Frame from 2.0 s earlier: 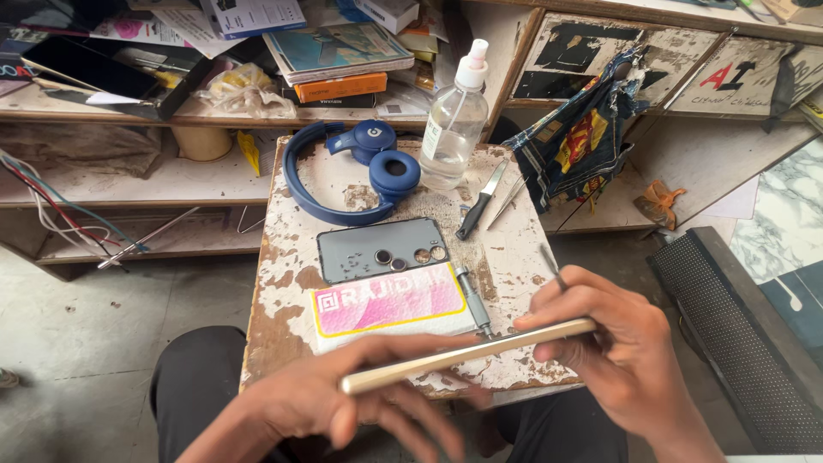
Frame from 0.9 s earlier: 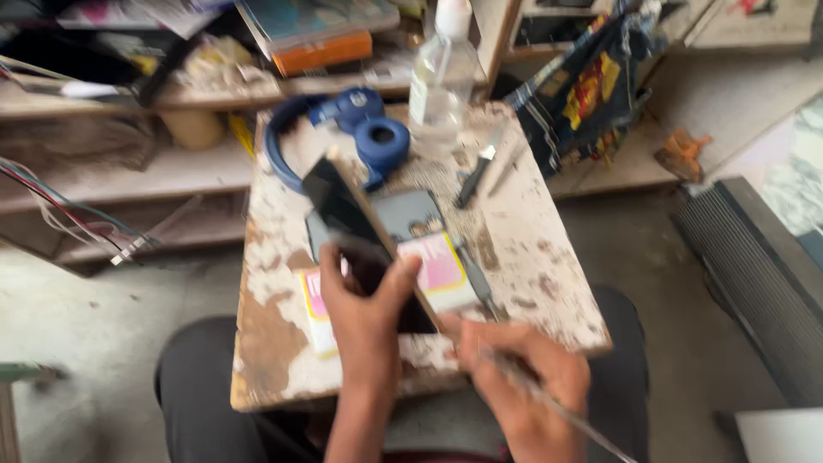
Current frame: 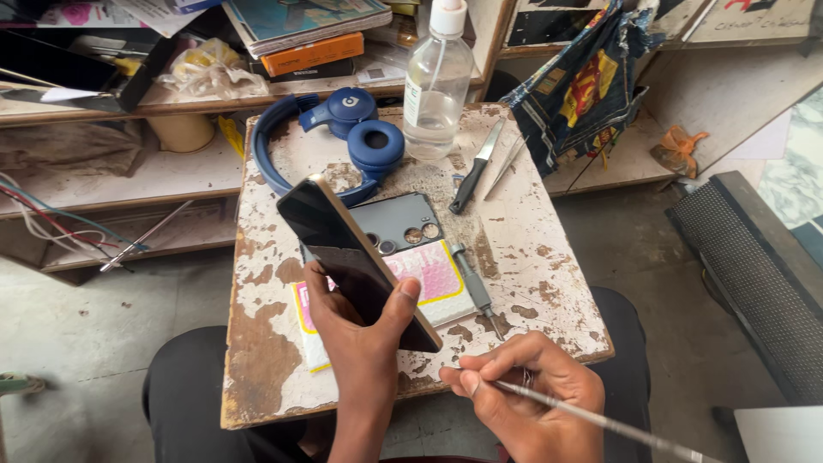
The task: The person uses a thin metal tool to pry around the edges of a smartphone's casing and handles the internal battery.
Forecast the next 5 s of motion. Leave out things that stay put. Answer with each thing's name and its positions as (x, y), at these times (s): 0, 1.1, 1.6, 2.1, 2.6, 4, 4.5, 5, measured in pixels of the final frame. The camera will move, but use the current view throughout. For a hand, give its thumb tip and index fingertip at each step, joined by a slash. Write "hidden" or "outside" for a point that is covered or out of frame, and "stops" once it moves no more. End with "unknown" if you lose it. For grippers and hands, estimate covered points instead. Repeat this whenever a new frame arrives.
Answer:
gold-edged smartphone with exposed battery: (359, 265) (361, 269) (356, 271) (360, 261) (363, 264) (350, 262) (342, 268) (328, 279)
thin metal pry tool: (585, 414) (506, 409) (508, 403) (533, 401) (550, 403) (488, 405) (514, 404) (489, 407)
left hand: (413, 281)/(358, 252) (436, 289)/(357, 251) (434, 291)/(369, 264) (431, 282)/(370, 249) (434, 288)/(376, 256) (412, 277)/(359, 253) (395, 277)/(348, 252) (388, 282)/(334, 263)
right hand: (477, 376)/(486, 377) (455, 350)/(473, 384) (457, 346)/(470, 375) (455, 343)/(481, 349) (463, 352)/(475, 364) (450, 354)/(460, 356) (454, 358)/(484, 380) (441, 342)/(465, 379)

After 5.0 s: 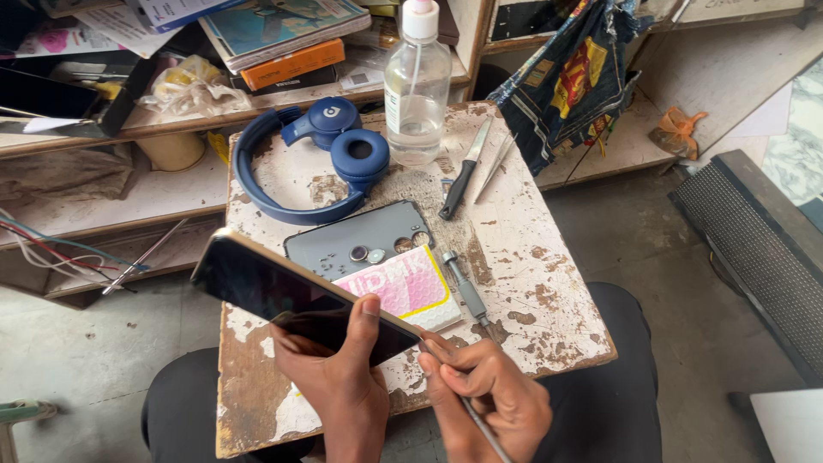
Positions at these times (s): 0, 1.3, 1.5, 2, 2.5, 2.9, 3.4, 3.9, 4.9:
gold-edged smartphone with exposed battery: (309, 302) (345, 289) (347, 291) (347, 289) (350, 290) (345, 290) (352, 285) (357, 286) (366, 327)
thin metal pry tool: (481, 424) (518, 432) (492, 439) (512, 429) (508, 450) (543, 431) (486, 435) (536, 430) (542, 413)
left hand: (370, 301)/(315, 284) (417, 309)/(366, 279) (420, 307)/(367, 277) (421, 309)/(374, 277) (413, 310)/(368, 277) (417, 309)/(364, 278) (425, 302)/(378, 277) (428, 305)/(382, 278) (306, 340)/(419, 276)
right hand: (428, 359)/(455, 397) (441, 379)/(471, 401) (439, 372)/(463, 403) (437, 366)/(461, 392) (449, 397)/(443, 392) (462, 386)/(476, 399) (443, 366)/(456, 391) (452, 371)/(473, 394) (482, 363)/(488, 353)

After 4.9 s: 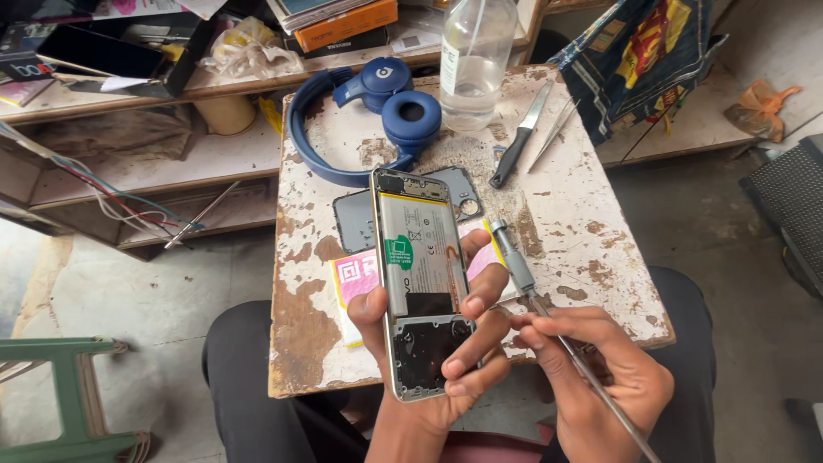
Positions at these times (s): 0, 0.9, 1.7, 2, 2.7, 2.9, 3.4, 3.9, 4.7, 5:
gold-edged smartphone with exposed battery: (424, 283) (403, 295) (482, 323) (393, 299) (508, 356) (519, 354) (599, 352) (597, 359) (413, 293) (350, 280)
thin metal pry tool: (597, 386) (592, 379) (587, 358) (585, 351) (634, 380) (650, 390) (700, 420) (712, 446) (621, 382) (551, 373)
left hand: (365, 291)/(479, 236) (335, 301)/(486, 218) (423, 292)/(515, 268) (328, 294)/(459, 223) (479, 417)/(513, 334) (483, 413)/(518, 334) (580, 359)/(528, 245) (647, 417)/(555, 259) (411, 296)/(406, 260) (357, 273)/(335, 248)
right hand: (534, 332)/(541, 322) (544, 322)/(536, 303) (503, 301)/(498, 283) (557, 266)/(555, 259) (542, 295)/(551, 279) (542, 295)/(552, 279) (637, 391)/(631, 307) (640, 412)/(646, 317) (600, 354)/(590, 322) (506, 344)/(501, 335)

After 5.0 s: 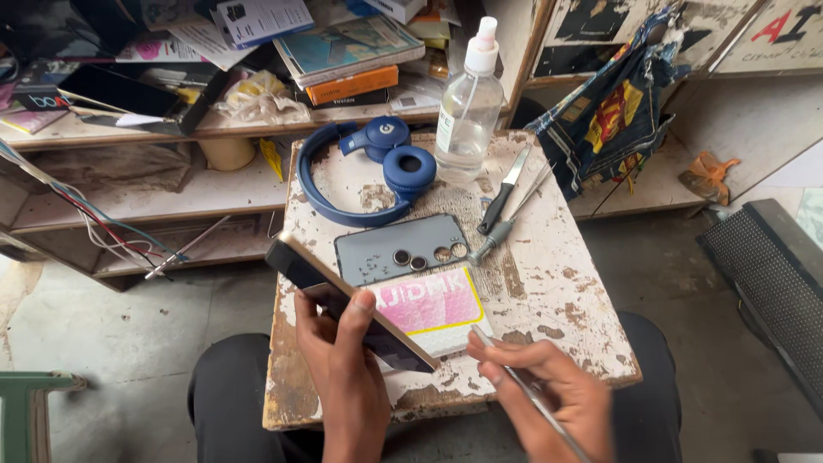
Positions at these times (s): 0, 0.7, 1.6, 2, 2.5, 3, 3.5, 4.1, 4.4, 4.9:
gold-edged smartphone with exposed battery: (354, 305) (350, 300) (348, 309) (351, 310) (350, 302) (350, 296) (345, 299) (359, 290) (361, 286) (352, 286)
thin metal pry tool: (534, 399) (495, 397) (479, 426) (487, 433) (480, 428) (479, 428) (458, 430) (522, 418) (495, 422) (459, 421)
left hand: (363, 298)/(340, 275) (371, 284)/(344, 283) (384, 291)/(342, 288) (393, 292)/(332, 270) (398, 291)/(340, 254) (402, 285)/(329, 251) (401, 289)/(336, 265) (412, 287)/(360, 265) (417, 283)/(358, 256) (407, 281)/(352, 260)
right hand: (493, 371)/(488, 362) (471, 371)/(473, 357) (458, 402)/(474, 418) (459, 396)/(475, 420) (449, 386)/(459, 411) (446, 379)/(463, 410) (434, 371)/(444, 401) (452, 367)/(476, 384) (442, 362)/(466, 383) (431, 353)/(445, 386)

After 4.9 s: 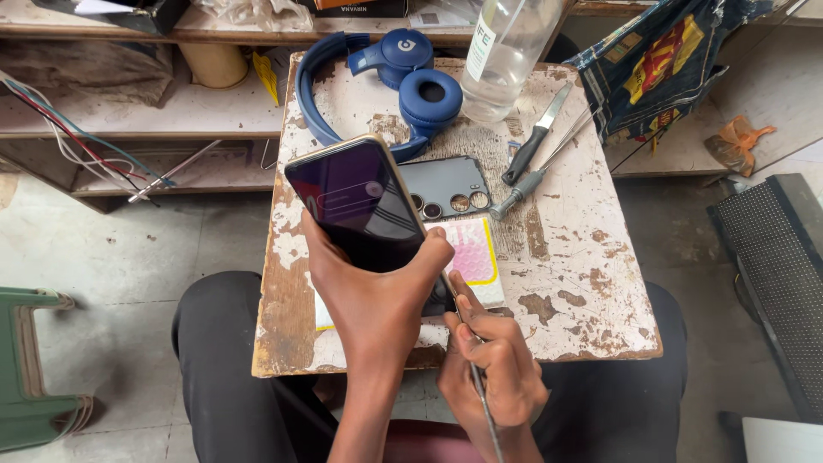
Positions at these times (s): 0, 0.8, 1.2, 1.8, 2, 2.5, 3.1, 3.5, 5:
gold-edged smartphone with exposed battery: (370, 229) (403, 249) (426, 283) (417, 275) (410, 274) (400, 276) (399, 275) (397, 273) (376, 262)
thin metal pry tool: (481, 388) (526, 405) (511, 412) (552, 424) (553, 429) (543, 432) (527, 410) (516, 407) (544, 375)
left hand: (438, 229)/(371, 199) (426, 244)/(386, 219) (451, 263)/(396, 221) (431, 266)/(405, 217) (427, 272)/(398, 216) (414, 276)/(389, 218) (429, 257)/(397, 225) (430, 253)/(397, 222) (378, 252)/(350, 204)
right hand: (453, 311)/(468, 349) (480, 342)/(488, 347) (479, 335)/(491, 347) (508, 381)/(512, 389) (511, 386)/(517, 398) (507, 390)/(516, 408) (477, 369)/(486, 379) (468, 362)/(479, 382) (507, 322)/(502, 296)

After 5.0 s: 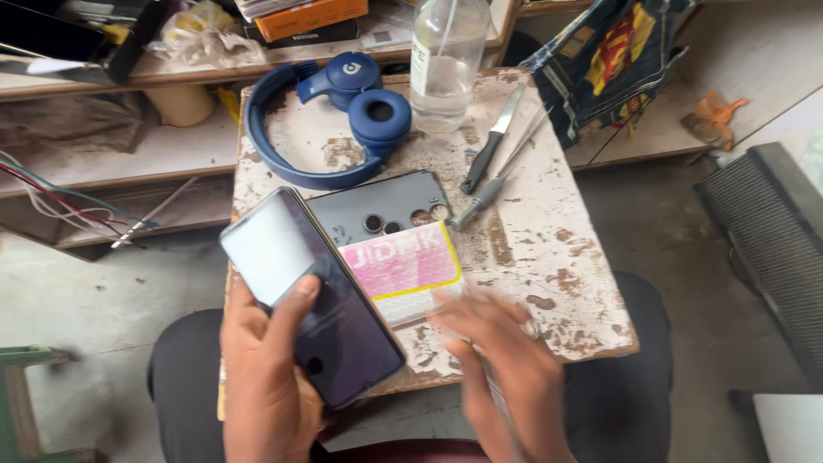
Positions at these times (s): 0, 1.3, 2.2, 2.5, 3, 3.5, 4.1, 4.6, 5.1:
gold-edged smartphone with exposed battery: (312, 297) (422, 313) (446, 280) (417, 295) (415, 300) (409, 302) (419, 298) stops
thin metal pry tool: (495, 392) (525, 383) (545, 385) (517, 389) (563, 400) (555, 433) (564, 434) (567, 435) (559, 425)
pink and white flat packet: (392, 279) (482, 303) (429, 310) stops
left hand: (310, 288)/(283, 240) (415, 297)/(382, 243) (425, 258)/(376, 181) (414, 245)/(353, 182) (410, 229)/(373, 200) (398, 235)/(358, 213) (409, 238)/(373, 213) stops
right hand: (456, 341)/(447, 315) (481, 354)/(482, 324) (486, 345)/(495, 323) (456, 375)/(468, 338) (548, 372)/(554, 358) (519, 387)/(520, 385) (533, 397)/(536, 411) (529, 398)/(538, 422) (531, 382)/(538, 404)

